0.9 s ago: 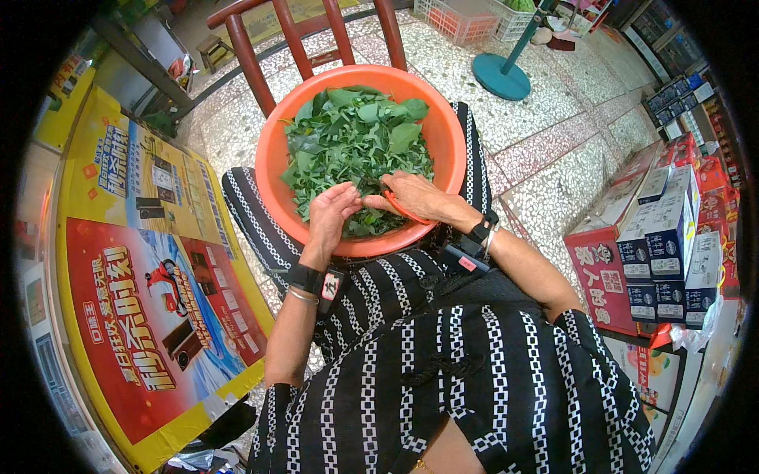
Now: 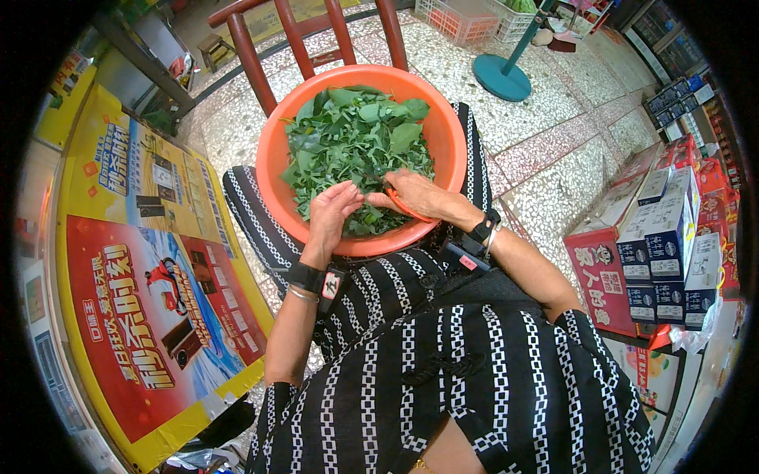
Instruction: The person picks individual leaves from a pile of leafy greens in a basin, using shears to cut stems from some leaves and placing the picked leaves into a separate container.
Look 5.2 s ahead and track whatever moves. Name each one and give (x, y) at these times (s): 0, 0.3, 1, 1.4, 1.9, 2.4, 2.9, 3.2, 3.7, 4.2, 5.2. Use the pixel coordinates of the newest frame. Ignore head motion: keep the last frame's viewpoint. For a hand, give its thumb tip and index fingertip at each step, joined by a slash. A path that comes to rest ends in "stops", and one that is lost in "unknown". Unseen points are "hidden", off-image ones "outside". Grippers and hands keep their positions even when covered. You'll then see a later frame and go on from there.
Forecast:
red-handled shears: (397, 199) (395, 199) (411, 180) (424, 164) (421, 165) (420, 167) (414, 173) (404, 187) (397, 195) (394, 195) (396, 182)
small leafy sprig: hidden hidden hidden hidden hidden hidden (336, 160) (324, 163) (357, 177) (356, 180) hidden
left hand: (351, 187)/(353, 182) (353, 189)/(356, 184) (358, 189)/(353, 179) (375, 184)/(385, 162) (339, 171)/(347, 157) (319, 183)/(314, 154) (348, 182)/(346, 164) (329, 166)/(321, 160) (354, 178)/(347, 173) (356, 179)/(345, 172) (322, 157)/(318, 158)
right hand: (370, 196)/(391, 188) (368, 195)/(397, 194) (382, 164)/(400, 181) (417, 135)/(412, 162) (412, 140)/(409, 165) (409, 142)/(408, 166) (401, 151)/(404, 176) (382, 177)/(390, 188) (370, 194)/(391, 200) (369, 197)/(396, 199) (377, 171)/(387, 193)

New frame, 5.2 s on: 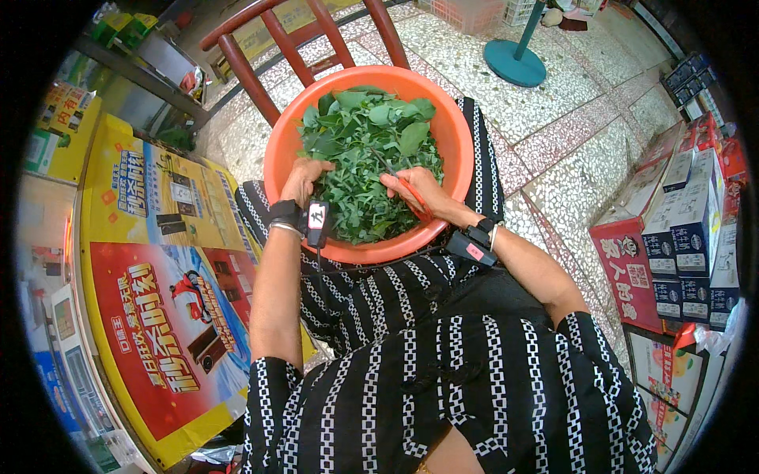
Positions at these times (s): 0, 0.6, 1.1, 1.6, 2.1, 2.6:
large oval green leaf: hidden (314, 141) (308, 152) (307, 150) (359, 174) (377, 186)
left hand: (332, 164)/(329, 165) (324, 157)/(318, 152) (311, 167)/(289, 155) (307, 155)/(295, 158) (352, 170)/(355, 167) (367, 176)/(377, 181)

